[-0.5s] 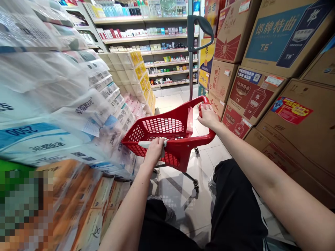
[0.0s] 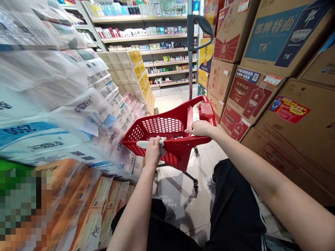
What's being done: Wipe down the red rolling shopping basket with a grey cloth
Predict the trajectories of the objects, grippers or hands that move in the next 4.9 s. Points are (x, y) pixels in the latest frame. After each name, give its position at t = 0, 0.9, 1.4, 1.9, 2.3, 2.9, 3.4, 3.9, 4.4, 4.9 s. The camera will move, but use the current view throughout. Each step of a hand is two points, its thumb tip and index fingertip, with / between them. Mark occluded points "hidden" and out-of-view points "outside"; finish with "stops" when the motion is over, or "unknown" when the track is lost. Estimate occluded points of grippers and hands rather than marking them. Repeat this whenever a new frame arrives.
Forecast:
red rolling shopping basket: (169, 134) (171, 133) (170, 132) (172, 130) (173, 130) (173, 132) (172, 132) (172, 132) (176, 133) (179, 132)
grey cloth: (151, 145) (178, 155) (165, 148) (174, 151) (175, 147) (166, 137) (171, 139) (174, 137) (183, 140) (176, 143)
left hand: (162, 144)/(163, 138) (175, 153)/(174, 151) (166, 147)/(166, 144) (185, 153)/(183, 153) (184, 150)/(182, 151) (167, 137)/(168, 138) (172, 141)/(172, 138) (176, 142)/(176, 134) (181, 144)/(183, 138) (175, 145)/(177, 142)
right hand: (187, 131)/(195, 132) (184, 136)/(193, 134) (177, 141)/(182, 140) (178, 126)/(184, 135) (180, 126)/(184, 136) (181, 125)/(185, 136) (184, 122)/(191, 137) (191, 115)/(196, 131) (202, 112)/(206, 125) (190, 125)/(196, 128)

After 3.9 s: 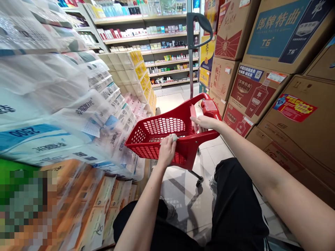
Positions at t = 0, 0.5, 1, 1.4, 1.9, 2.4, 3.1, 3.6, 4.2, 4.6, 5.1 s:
red rolling shopping basket: (172, 133) (176, 134) (178, 132) (180, 131) (177, 132) stops
grey cloth: (173, 138) (183, 141) (176, 143) (168, 148) (176, 144) (150, 151) (168, 146) (153, 153) (165, 159) (168, 156) (173, 147)
left hand: (175, 143)/(175, 135) (181, 145)/(183, 139) (175, 146)/(176, 143) (165, 148)/(168, 145) (175, 150)/(176, 139) (151, 154)/(154, 148) (165, 151)/(168, 144) (160, 158)/(160, 154) (167, 159)/(167, 155) (171, 157)/(172, 154) (171, 149)/(172, 141)
right hand: (190, 116)/(196, 132) (202, 112)/(206, 125) (189, 126)/(196, 128) (190, 130)/(197, 133) stops

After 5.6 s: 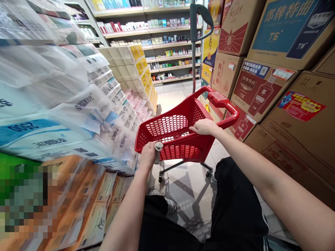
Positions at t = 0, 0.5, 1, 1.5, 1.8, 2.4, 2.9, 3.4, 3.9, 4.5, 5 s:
red rolling shopping basket: (178, 130) (177, 131) (178, 128) (182, 127) (187, 126) (188, 126) (188, 126) (185, 127) (182, 128) stops
grey cloth: (158, 148) (171, 143) (160, 146) (159, 152) (175, 154) (170, 159) (179, 150) (162, 150) (186, 138) (162, 142) (178, 143)
left hand: (155, 150)/(157, 143) (167, 145)/(169, 141) (157, 147)/(159, 142) (156, 153)/(157, 149) (171, 155)/(172, 148) (167, 159)/(169, 155) (177, 152)/(177, 148) (162, 152)/(161, 150) (189, 139)/(188, 131) (166, 141)/(166, 137) (181, 139)/(181, 138)
right hand: (190, 128)/(197, 130) (189, 130)/(196, 131) (191, 126)/(199, 129) (190, 127)/(197, 130) (179, 138)/(186, 140) (183, 137)/(189, 141) (183, 138)/(189, 141) (208, 116)/(212, 120) (208, 118)/(211, 122) (202, 119)/(205, 123) (205, 121)/(208, 125)

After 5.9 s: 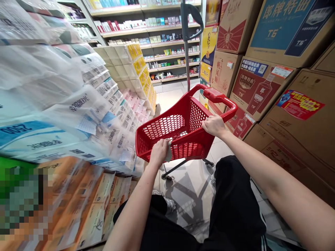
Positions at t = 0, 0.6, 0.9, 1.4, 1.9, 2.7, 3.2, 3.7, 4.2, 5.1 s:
red rolling shopping basket: (180, 128) (181, 128) (182, 127) (182, 124) (182, 125) (187, 127) stops
grey cloth: (169, 151) (154, 156) (169, 149) (157, 157) (163, 161) (160, 159) (161, 165) (171, 169) (169, 168) (151, 152)
left hand: (169, 146)/(169, 142) (155, 151)/(157, 147) (169, 145)/(171, 141) (156, 153)/(158, 150) (163, 156)/(164, 151) (159, 160)/(151, 153) (156, 162)/(155, 165) (169, 167)/(166, 166) (166, 168)/(165, 166) (151, 155)/(150, 150)
right hand: (204, 122)/(207, 126) (203, 120)/(207, 123) (206, 118)/(209, 121) (203, 114)/(207, 117) (184, 131)/(188, 135) (181, 137)/(184, 140) (180, 138)/(184, 141) (181, 138)/(185, 141) (179, 138)/(184, 141) (181, 140)/(186, 143)

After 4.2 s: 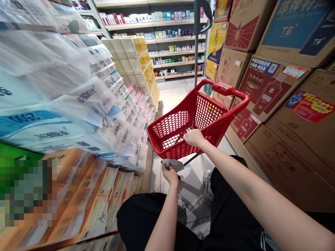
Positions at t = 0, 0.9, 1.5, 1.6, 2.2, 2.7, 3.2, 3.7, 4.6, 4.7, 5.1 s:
grey cloth: (173, 165) (155, 147) (157, 143) (162, 146) (161, 139) (162, 145) (166, 148) (163, 148) (163, 149) (172, 155) (161, 145)
left hand: (170, 165)/(169, 162) (156, 150)/(155, 146) (157, 147)/(154, 138) (162, 151)/(158, 142) (161, 144)/(155, 134) (171, 149)/(173, 142) (176, 154)/(179, 149) (173, 150)/(174, 153) (176, 154)/(177, 155) (184, 158)/(186, 157) (165, 148)/(166, 151)
right hand: (185, 135)/(189, 138) (187, 137)/(191, 141) (187, 136)/(191, 140) (189, 135)/(193, 139) (195, 136)/(199, 139) (198, 132)/(202, 135) (196, 130)/(199, 133) (196, 130)/(199, 132) (189, 138)/(192, 142) (189, 138)/(193, 142) (188, 139)/(192, 145)

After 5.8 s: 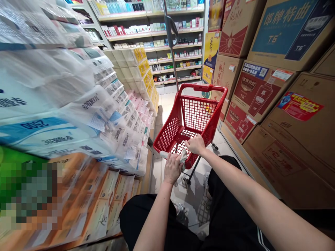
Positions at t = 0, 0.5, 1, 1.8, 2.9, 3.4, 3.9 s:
red rolling shopping basket: (189, 128) (188, 128) (187, 128) stops
grey cloth: (173, 156) (175, 156) (164, 152) (160, 154) (166, 151) (163, 149) (156, 153)
left hand: (182, 163)/(182, 156) (184, 164)/(184, 157) (166, 156)/(167, 154) (163, 159)/(163, 157) (171, 157)/(167, 148) (165, 155)/(164, 150) (161, 156)/(164, 154)
right hand: (187, 141)/(190, 146) (189, 140)/(192, 144) (186, 141)/(191, 147) (184, 141)/(189, 145) (177, 160)/(187, 159) stops

